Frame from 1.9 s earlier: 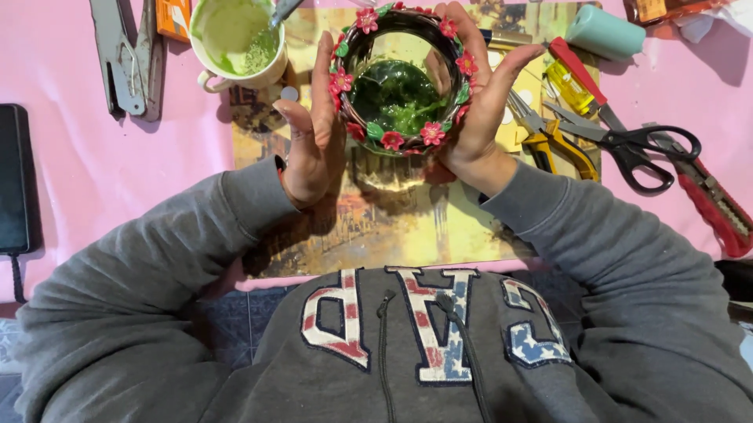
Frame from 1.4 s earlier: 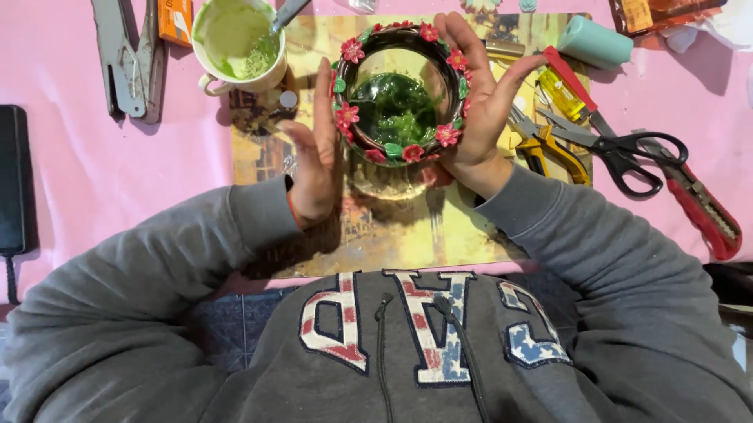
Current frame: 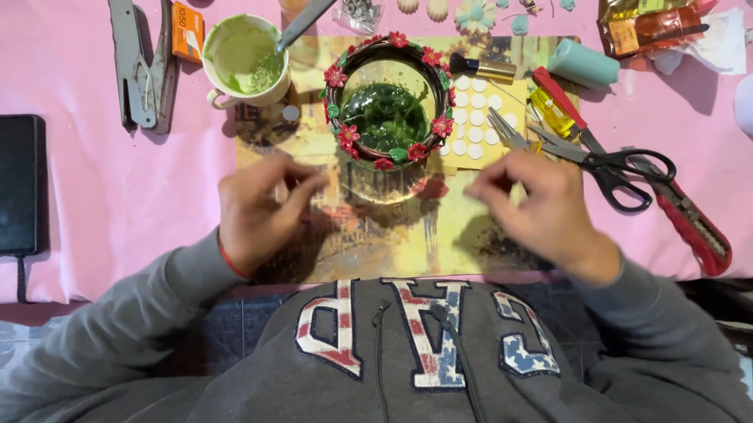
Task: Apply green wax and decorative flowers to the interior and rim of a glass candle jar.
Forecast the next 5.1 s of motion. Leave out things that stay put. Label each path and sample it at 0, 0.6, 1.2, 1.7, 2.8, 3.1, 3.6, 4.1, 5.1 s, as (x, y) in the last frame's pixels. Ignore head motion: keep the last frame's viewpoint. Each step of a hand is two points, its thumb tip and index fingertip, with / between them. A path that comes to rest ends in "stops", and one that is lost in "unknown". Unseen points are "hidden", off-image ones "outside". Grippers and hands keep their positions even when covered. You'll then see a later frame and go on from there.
glass jar with red flower rim: (388, 109) (388, 109) (388, 108) (402, 131) (425, 156) (415, 155) (410, 155) stops
left hand: (322, 183)/(316, 177) (289, 199)/(375, 180) (375, 187)/(342, 69) (386, 183)/(342, 84) (388, 229)/(375, 87) (386, 228)/(379, 96) (394, 224)/(380, 98) stops
right hand: (473, 191)/(480, 187) (411, 262)/(398, 233) (415, 187)/(451, 52) (413, 172)/(466, 53) (512, 140)/(478, 139) (456, 147)/(474, 149) (452, 147)/(465, 151) (453, 146)/(467, 148) (437, 152)/(445, 153)

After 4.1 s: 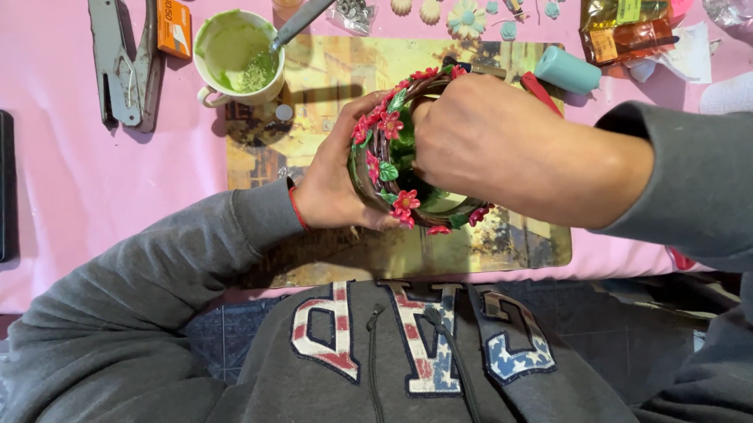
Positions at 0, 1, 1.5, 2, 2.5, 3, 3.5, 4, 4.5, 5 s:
glass jar with red flower rim: (416, 153) (415, 151) (417, 152) (416, 152) (419, 153) (420, 161) (421, 154) (424, 165) (425, 172) (422, 161)
right hand: (456, 147)/(470, 149) (439, 153)/(446, 154) (438, 156)/(439, 147) (439, 165)/(439, 156) (452, 177)/(445, 170) (452, 172)/(453, 163) (468, 158)/(474, 158) (499, 174)/(493, 170) (455, 212)/(457, 207) (461, 179)/(467, 171)

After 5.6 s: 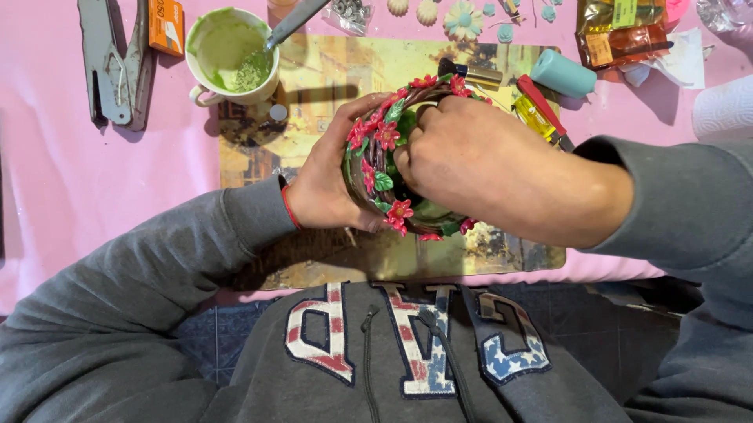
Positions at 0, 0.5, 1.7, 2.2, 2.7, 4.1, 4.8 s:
glass jar with red flower rim: (415, 159) (415, 157) (399, 100) (424, 42) (421, 24) (525, 57) (510, 72)
left hand: (388, 225)/(384, 100) (388, 225)/(380, 98) (372, 204)/(375, 70) (362, 100)/outside (376, 59)/outside (520, 182)/outside (486, 224)/(459, 25)
right hand: (436, 166)/(438, 157) (499, 155)/(502, 139) (676, 34)/(638, 22) outside outside outside outside

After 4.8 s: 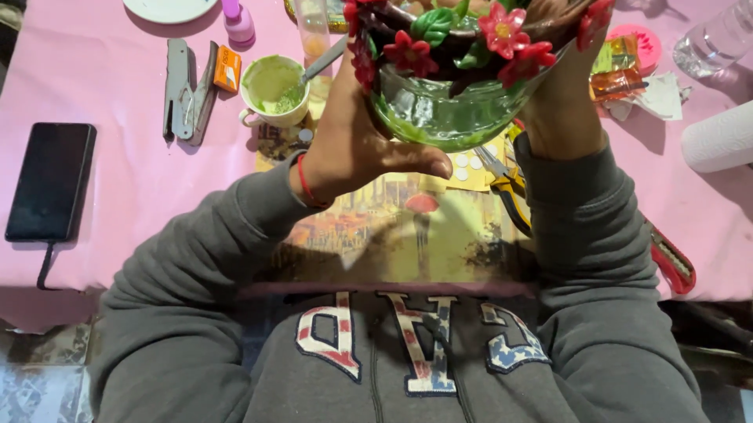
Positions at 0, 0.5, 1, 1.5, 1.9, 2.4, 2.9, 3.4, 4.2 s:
glass jar with red flower rim: (459, 61) (397, 125) (403, 165) (391, 165) stops
left hand: (453, 181)/(420, 29) (385, 203)/(350, 98) (387, 220)/(367, 133) (373, 215)/(351, 141) (340, 217)/(344, 116) (363, 104)/(360, 89) (357, 107)/(355, 96) (358, 112)/(352, 102) (353, 110)/(351, 102)
right hand: outside/(556, 14) (566, 35)/(476, 12) (491, 89)/(424, 88) (471, 84)/(403, 94) (470, 94)/(437, 113) (409, 145)/(396, 137) (409, 151)/(403, 153) (406, 160)/(399, 157) (405, 154)/(398, 149)

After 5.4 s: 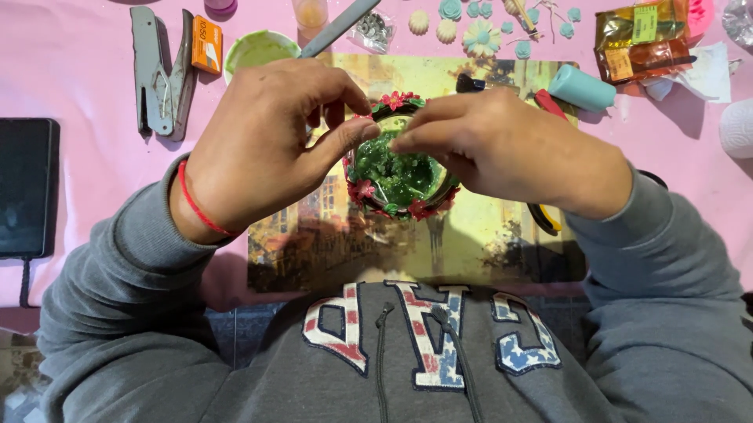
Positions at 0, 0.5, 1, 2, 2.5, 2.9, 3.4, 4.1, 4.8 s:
white and blue wax daisy: (481, 38) (481, 38) (480, 32) (426, 114) (436, 106) (418, 155) (394, 180) (391, 175) (406, 158)
left hand: (365, 128)/(357, 119) (387, 139)/(391, 116) (401, 113)/(401, 102) (361, 88)/(354, 74) (355, 239)/(332, 111) (387, 232)/(344, 114) (384, 242)/(348, 122) (386, 247)/(350, 122) (396, 184)/(375, 158)
right hand: (426, 158)/(400, 151) outside (480, 42)/(498, 11) (445, 142)/(420, 86) (449, 133)/(426, 81) (425, 161)/(411, 124) (407, 185)/(406, 166) (396, 188)/(402, 159) (408, 160)/(423, 157)

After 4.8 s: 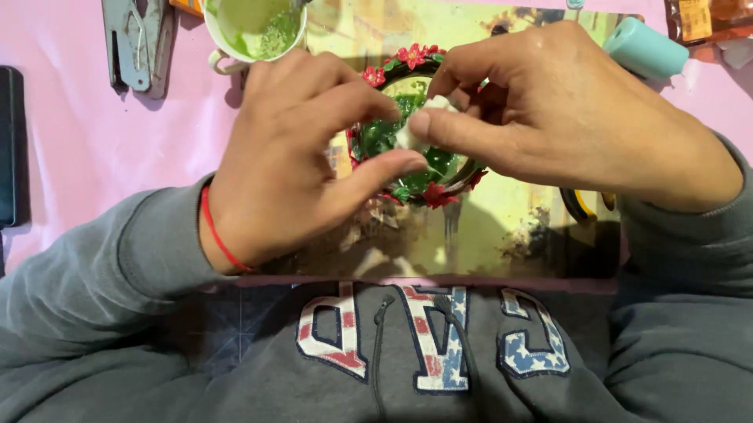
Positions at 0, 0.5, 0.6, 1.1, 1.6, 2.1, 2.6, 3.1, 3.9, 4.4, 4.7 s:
white and blue wax daisy: (428, 125) (434, 116) (433, 115) (424, 104) (452, 85) (475, 68) (488, 75) (497, 95) (429, 117) hidden hidden
left hand: (413, 158)/(387, 123) (417, 114)/(398, 104) (417, 110)/(402, 98) (396, 104)/(385, 94) (413, 184)/(396, 185) (416, 165)/(411, 174) (429, 152)/(411, 153) (426, 154)/(409, 155) (382, 174)/(365, 168) (384, 202)/(357, 182) (384, 207)/(357, 188)
right hand: (431, 127)/(450, 124) (449, 127)/(445, 88) (445, 131)/(440, 98) (449, 132)/(442, 95) (469, 109)/(466, 56) (498, 88)/(483, 32) (512, 98)/(512, 49) (515, 115)/(532, 75) (462, 132)/(466, 110) (428, 147)/(432, 139) (416, 139)/(415, 143)

